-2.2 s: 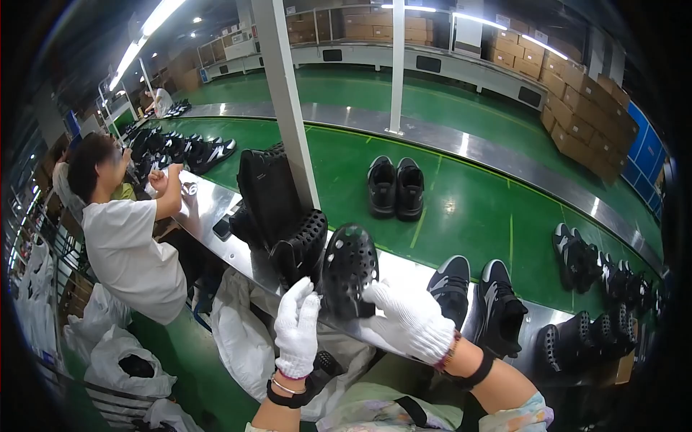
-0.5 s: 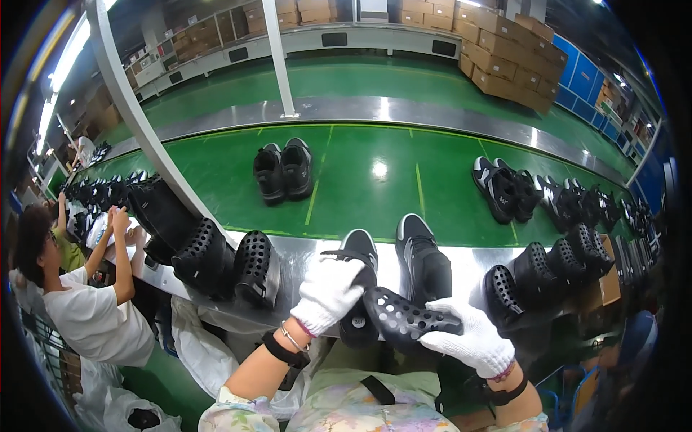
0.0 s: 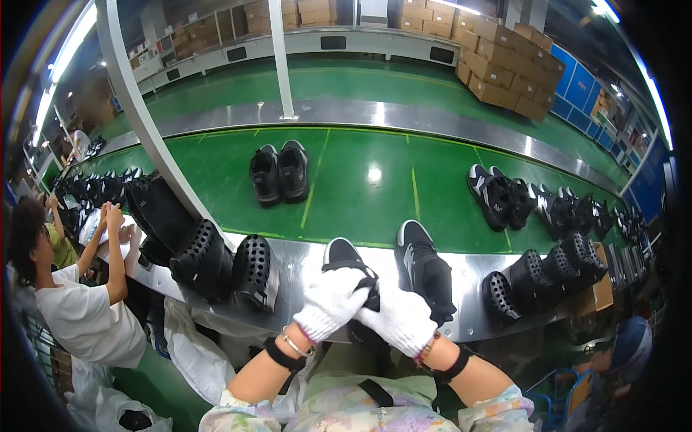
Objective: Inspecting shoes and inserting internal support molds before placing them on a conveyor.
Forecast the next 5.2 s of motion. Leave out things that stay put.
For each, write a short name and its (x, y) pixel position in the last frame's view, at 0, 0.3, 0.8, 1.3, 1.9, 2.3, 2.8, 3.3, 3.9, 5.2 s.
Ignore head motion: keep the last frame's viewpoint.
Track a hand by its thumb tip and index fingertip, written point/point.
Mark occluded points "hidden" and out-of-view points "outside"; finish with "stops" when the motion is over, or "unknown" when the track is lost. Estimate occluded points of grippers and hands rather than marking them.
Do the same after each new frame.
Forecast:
black and grey sneaker, left foot: (350, 283) (356, 285) (355, 284) (355, 290) (357, 289) (365, 232) (349, 179) stops
black and grey sneaker, right foot: (424, 270) (424, 270) (424, 270) (424, 270) (424, 270) (419, 236) (381, 176) stops
black and grey sneaker, left foot: (488, 197) (488, 197) (488, 197) (488, 197) (488, 197) (488, 197) (488, 197) (469, 189) (386, 272) (383, 269)
black and grey sneaker, right foot: (511, 198) (511, 198) (511, 198) (511, 198) (511, 198) (511, 198) (511, 198) (495, 188) (437, 272) (432, 287)
left hand: (368, 290)/(366, 281) (365, 304)/(365, 293) (361, 307)/(362, 289) (333, 310)/(330, 298) (346, 352)/(339, 333) (380, 282)/(371, 270) (364, 210)/(352, 184) (358, 284)/(346, 269) (371, 303)/(355, 287) (400, 328)/(404, 307)
right hand: (355, 311)/(380, 292) (360, 300)/(374, 277) (379, 285)/(374, 278) (373, 287)/(370, 278) (451, 303)/(460, 279) (408, 276)/(415, 267) (457, 200)/(461, 195) (480, 213)/(483, 208) (396, 343)/(403, 332) (519, 321)/(526, 302)

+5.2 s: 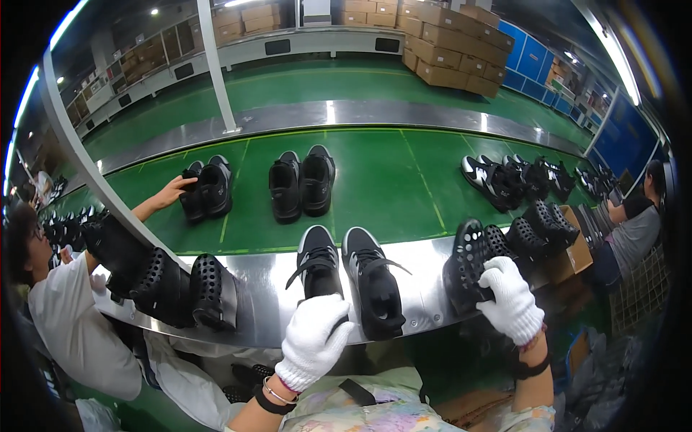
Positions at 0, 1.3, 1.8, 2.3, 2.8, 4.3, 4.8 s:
black and grey sneaker, left foot: (320, 272) (303, 272) stops
black and grey sneaker, right foot: (374, 283) (367, 284) (354, 278) (352, 288) (350, 301) (346, 266) (346, 266)
black perforated shoe mold: (467, 265) (420, 322) (380, 286) hidden hidden hidden hidden
black perforated shoe mold: hidden hidden hidden hidden (216, 288) (188, 291) (211, 311)
left hand: (350, 328)/(348, 307) (369, 267)/(366, 267) (369, 273)/(369, 267) (355, 297)/(349, 290) (322, 313)/(327, 298) (212, 333)/(183, 316) (216, 329)/(211, 316)
right hand: (481, 303)/(483, 283) (437, 335)/(442, 314) (373, 304)/(378, 265) (357, 312)/(368, 293) (374, 289)/(368, 289) (216, 323)/(214, 300) (248, 366)/(260, 300)

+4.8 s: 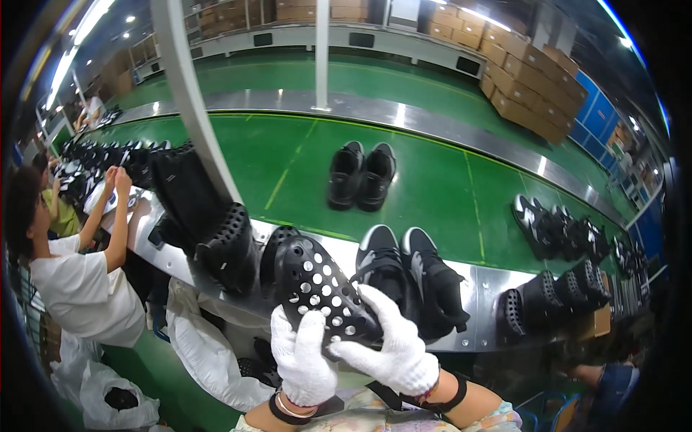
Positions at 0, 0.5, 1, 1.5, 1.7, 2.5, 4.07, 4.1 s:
black and grey sneaker, left foot: (385, 275) (380, 282) (383, 286) (375, 283) (374, 274) (377, 291) (387, 177) (387, 177)
black perforated shoe mold: (318, 292) (455, 316) (419, 319) hidden hidden hidden hidden hidden
left hand: (312, 312)/(307, 296) (379, 303)/(385, 275) (391, 300)/(393, 286) (385, 295)/(388, 283) (392, 309)/(399, 295) (352, 313)/(349, 293) (370, 310)/(365, 293) (370, 311)/(366, 294)
right hand: (335, 356)/(364, 290) (463, 339)/(468, 309) (420, 332)/(430, 317) (384, 308)/(402, 275) (395, 291)/(401, 283) (397, 288)/(391, 279) (473, 198)/(478, 198) (490, 204)/(496, 205)

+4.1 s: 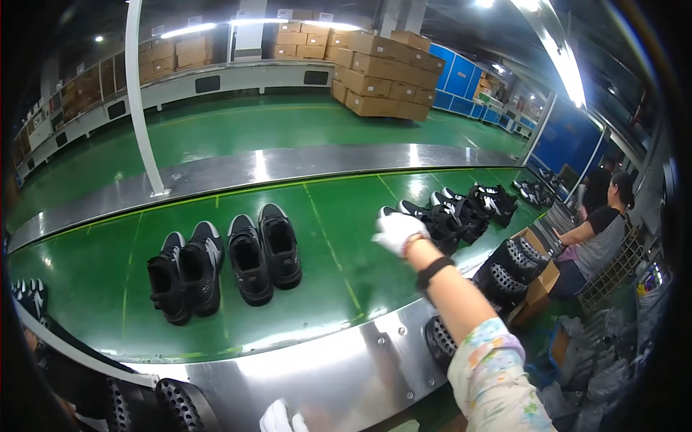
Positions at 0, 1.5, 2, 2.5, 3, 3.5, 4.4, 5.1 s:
black and grey sneaker, right foot: (435, 227) (435, 227) (435, 227) (435, 227) (333, 329) (351, 355) (346, 369) (352, 373)
black perforated shoe mold: hidden (457, 341) (456, 331) (355, 412) (429, 372) (398, 377) hidden hidden
left hand: (301, 414)/(286, 401) (318, 421)/(306, 412) outside/(335, 419) (361, 404)/(337, 383) (368, 354)/(362, 351) (384, 365)/(376, 357) (351, 399)/(350, 388) (353, 396)/(350, 387)
right hand: (375, 238)/(382, 233) (476, 346)/(471, 335) (481, 349)/(475, 341) outside/(389, 411) (440, 392)/(442, 364) (400, 394)/(401, 370) (398, 359)/(385, 357) (385, 387)/(382, 366)

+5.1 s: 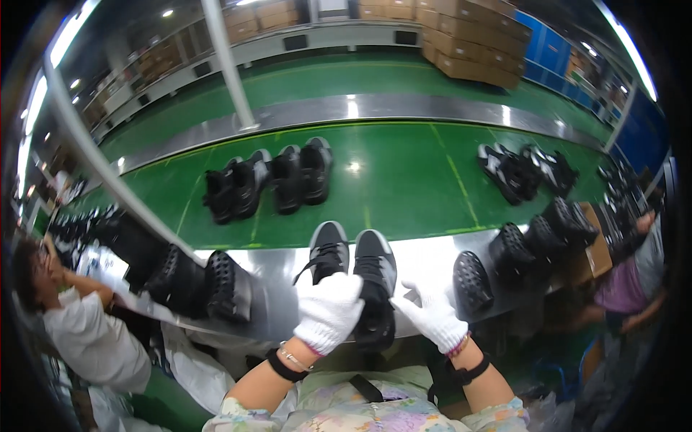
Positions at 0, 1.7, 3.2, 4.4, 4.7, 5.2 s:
black and grey sneaker, left foot: (329, 257) (329, 257) (325, 286) (327, 295) stops
black and grey sneaker, right foot: (373, 288) (384, 257) stops
black perforated shoe mold: (225, 284) (331, 311) hidden hidden hidden hidden
left hand: (358, 298)/(356, 286) (294, 317)/(294, 295) (322, 293)/(323, 285) (315, 319)/(309, 301) (294, 310)/(292, 296) (313, 335)/(310, 315)
right hand: (392, 304)/(400, 288) (332, 338)/(351, 289) (323, 304)/(336, 276) (336, 286)/(331, 278) stops

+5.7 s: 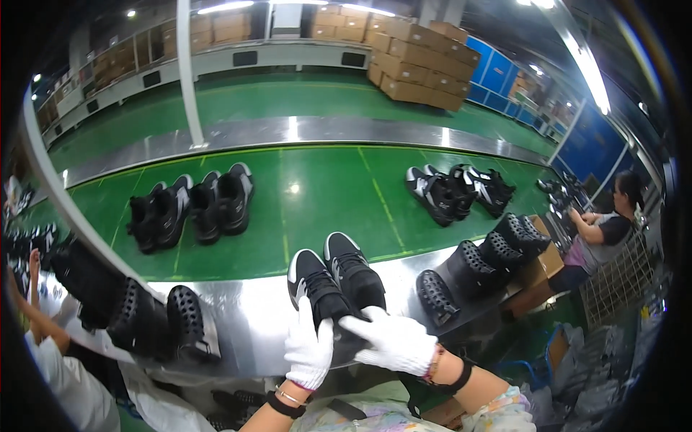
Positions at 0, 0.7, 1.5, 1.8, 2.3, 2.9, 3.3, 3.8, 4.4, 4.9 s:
black and grey sneaker, left foot: (320, 295) (290, 206) stops
black and grey sneaker, right foot: (356, 275) (315, 191) (315, 198) stops
black and grey sneaker, left foot: (429, 195) (429, 195) (415, 199) (361, 240) (330, 303) (374, 304) (457, 308) stops
black and grey sneaker, right foot: (449, 191) (449, 191) (439, 206) (398, 234) (378, 291) (378, 291) (378, 291) (380, 297) (358, 281) (364, 293)
black perforated shoe mold: hidden hidden (441, 296) (441, 296) (442, 295) (441, 278) (330, 319) (435, 307) hidden hidden
left hand: (328, 323)/(304, 299) (298, 351)/(285, 334) (300, 356)/(290, 344) (303, 338)/(287, 316) (307, 334)/(296, 319) (368, 355)/(364, 325) (343, 315)/(343, 294) (387, 283)/(368, 253) (366, 278)/(363, 270) (370, 283)/(371, 273)
right hand: (360, 357)/(349, 323) (323, 211)/(325, 196) (425, 216)/(431, 218) (380, 252)/(389, 260) (454, 286)/(451, 276) (467, 313)/(464, 301) (387, 362)/(396, 318) (459, 325)/(465, 303) (371, 292)/(375, 284) (359, 295)/(366, 278)

